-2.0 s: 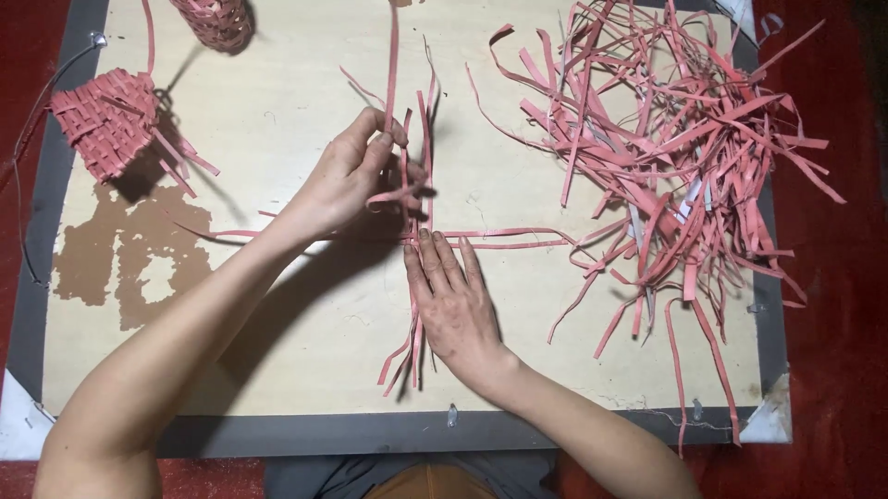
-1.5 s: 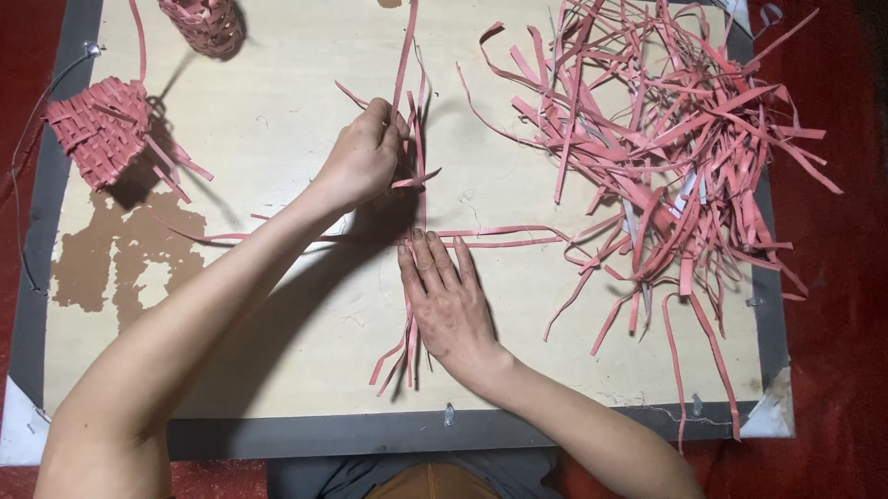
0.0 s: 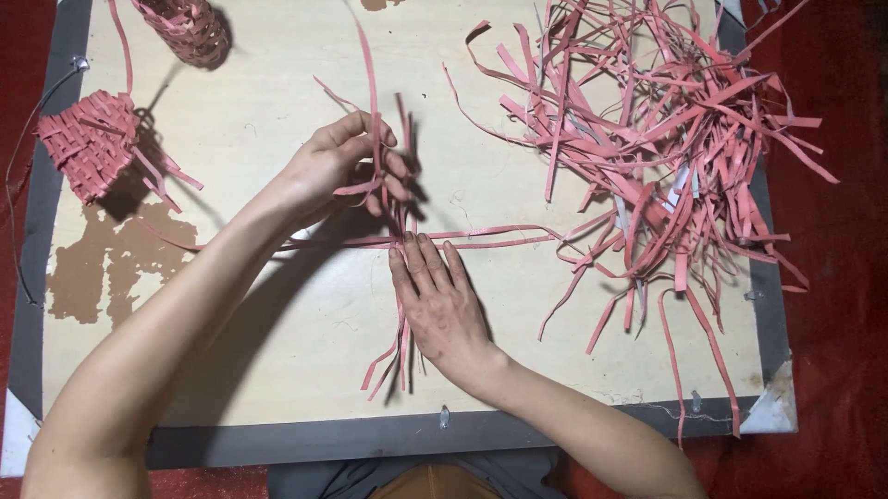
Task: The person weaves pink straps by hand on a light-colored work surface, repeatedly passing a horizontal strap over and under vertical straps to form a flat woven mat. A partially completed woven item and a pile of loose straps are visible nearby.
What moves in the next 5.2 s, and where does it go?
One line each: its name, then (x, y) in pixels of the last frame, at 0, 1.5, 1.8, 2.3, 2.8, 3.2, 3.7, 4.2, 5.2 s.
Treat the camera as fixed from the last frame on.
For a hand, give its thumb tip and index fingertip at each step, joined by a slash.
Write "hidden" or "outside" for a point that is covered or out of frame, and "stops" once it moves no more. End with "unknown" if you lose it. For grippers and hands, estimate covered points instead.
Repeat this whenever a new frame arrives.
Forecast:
pink strap: (376, 150) (402, 224) (405, 226) (408, 230) (408, 234) (404, 237) (404, 237) (404, 237) (405, 228)
left hand: (383, 137)/(396, 141) (381, 236)/(394, 234) (378, 230)/(386, 212) (383, 234)/(390, 187) (382, 234)/(393, 186) (362, 234)/(374, 193) (248, 204)/(265, 196) (368, 251)/(380, 237) (370, 245)/(381, 244)
right hand: (421, 302)/(393, 255) (421, 304)/(391, 258) (420, 302)/(393, 260) (422, 300)/(391, 258) (426, 297)/(391, 254) (425, 300)/(390, 254) (438, 303)/(384, 252) (427, 297)/(392, 260) (419, 251)/(416, 231)

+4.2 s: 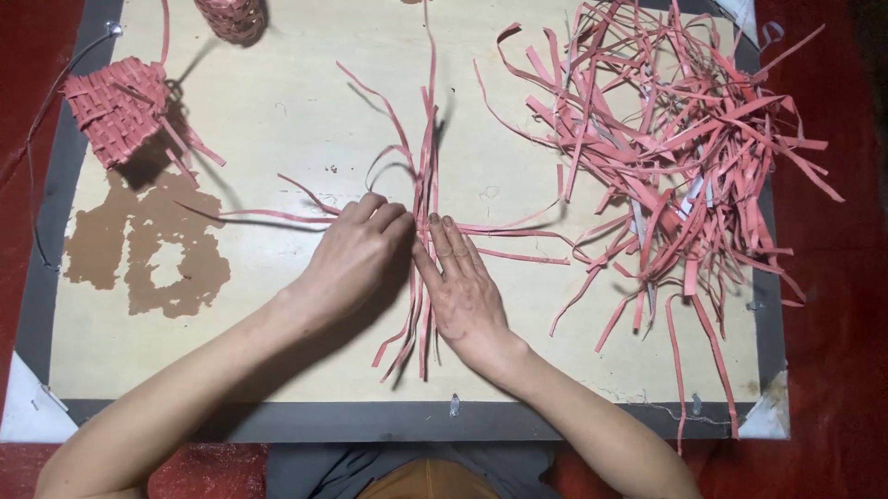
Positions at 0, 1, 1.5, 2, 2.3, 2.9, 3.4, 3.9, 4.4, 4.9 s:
right hand: (446, 285)/(415, 247) (445, 238)/(443, 218) (442, 235)/(439, 215) (441, 236)/(435, 216) (439, 234)/(435, 217) (439, 233)/(436, 224) (437, 233)/(436, 223) (441, 238)/(432, 222) (442, 235)/(437, 228) (442, 242)/(437, 234)

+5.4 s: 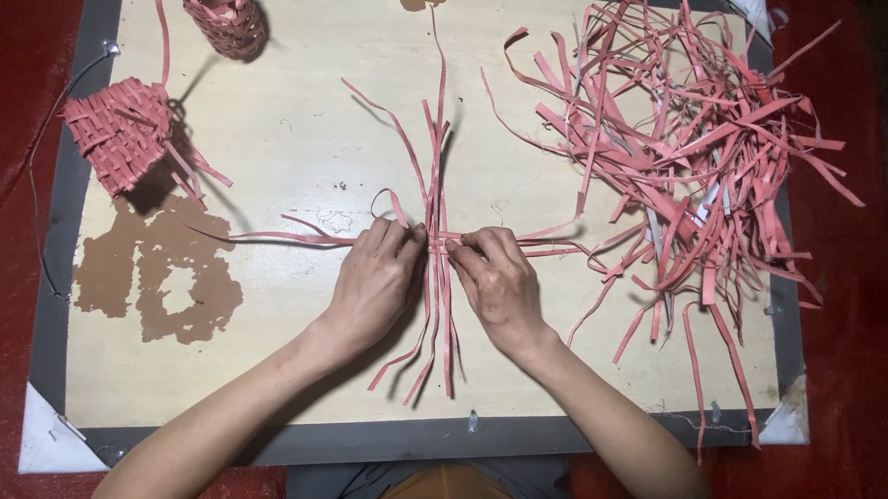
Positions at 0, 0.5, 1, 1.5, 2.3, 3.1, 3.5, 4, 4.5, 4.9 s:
left hand: (402, 254)/(422, 233) (412, 265)/(432, 232) (414, 260)/(435, 229) (420, 258)/(423, 232) (418, 259)/(420, 237) (419, 256)/(420, 235) (410, 252)/(419, 237) (422, 255)/(420, 239) stops

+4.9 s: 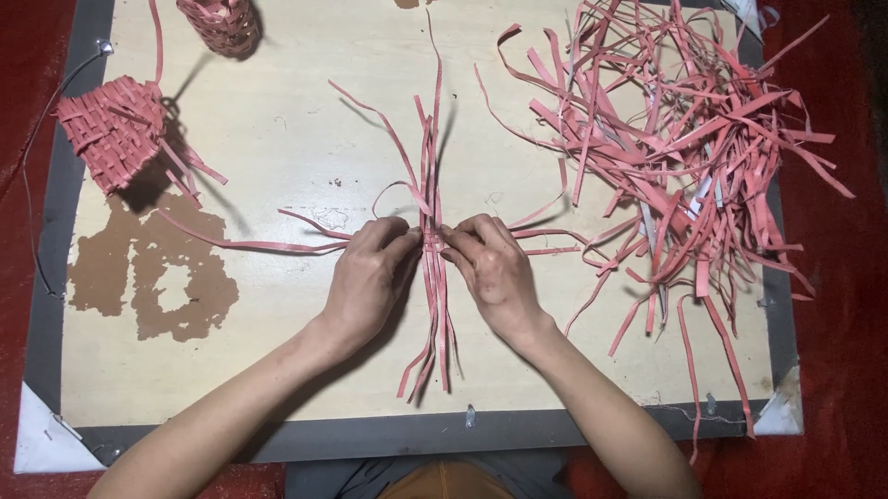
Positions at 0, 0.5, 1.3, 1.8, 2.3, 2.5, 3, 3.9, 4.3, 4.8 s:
pink strap: hidden hidden hidden hidden hidden hidden hidden hidden (730, 138) (807, 106)
left hand: (415, 251)/(420, 241) (416, 249)/(419, 239) (414, 249)/(418, 250) (414, 251)/(420, 247) (411, 261)/(430, 237) (491, 262)/(498, 242) (623, 85)/(583, 59) (709, 179)/(668, 165) (756, 179)/(718, 189) (794, 106)/(783, 119)
right hand: (440, 251)/(440, 235) (439, 250)/(442, 240) (441, 253)/(442, 248) (436, 264)/(430, 244) (444, 268)/(433, 245) (444, 270)/(437, 244) (466, 279)/(461, 285) (443, 277)/(441, 290) (461, 272)/(470, 297) (459, 273)/(448, 246)

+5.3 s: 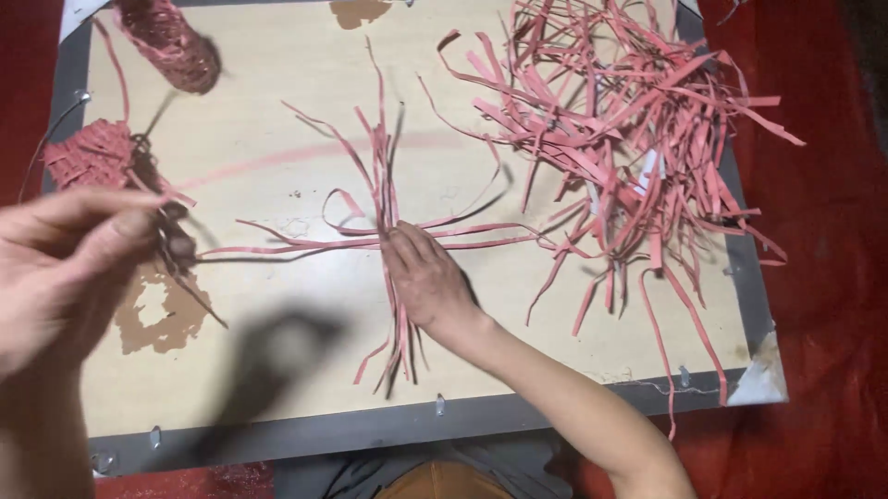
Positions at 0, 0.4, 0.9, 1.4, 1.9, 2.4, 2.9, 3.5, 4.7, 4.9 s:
pink strap: (166, 197) (231, 286) (294, 270) (350, 258) (383, 177) (380, 164) (399, 187) (400, 194) (401, 192) (393, 189)
left hand: (144, 222)/(161, 201) (223, 303)/(234, 301) (281, 289)/(275, 275) (336, 274)/(356, 267) (376, 188)/(374, 186) (378, 178)/(383, 181) (397, 196)/(401, 196) (395, 206)/(399, 205) (396, 198)/(398, 192) (388, 197)/(391, 191)
right hand: (402, 266)/(384, 239) (414, 264)/(387, 235) (408, 260)/(392, 242) (410, 264)/(391, 243) (410, 263)/(400, 246) (413, 265)/(397, 240) (412, 265)/(397, 244) stops

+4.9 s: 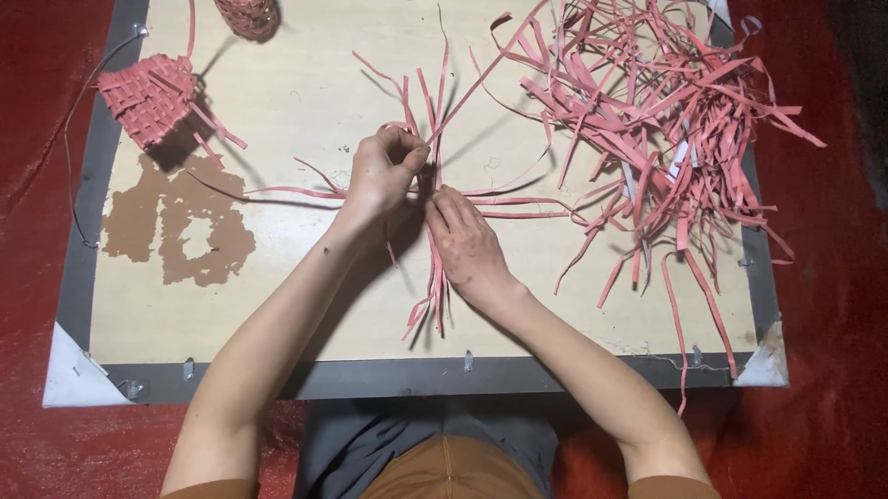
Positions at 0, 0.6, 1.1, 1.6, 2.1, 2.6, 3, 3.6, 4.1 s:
pink strap: (427, 144) (423, 143) (419, 130) (430, 138) (422, 111) (423, 88) (402, 55) (440, 121) (427, 109)
left hand: (423, 152)/(425, 147) (417, 151)/(420, 144) (418, 141)/(420, 133) (429, 145)/(419, 124) (424, 114)/(423, 114) (424, 94)/(436, 96) (403, 61)/(411, 56) (429, 131)/(442, 126) (417, 115)/(431, 109)

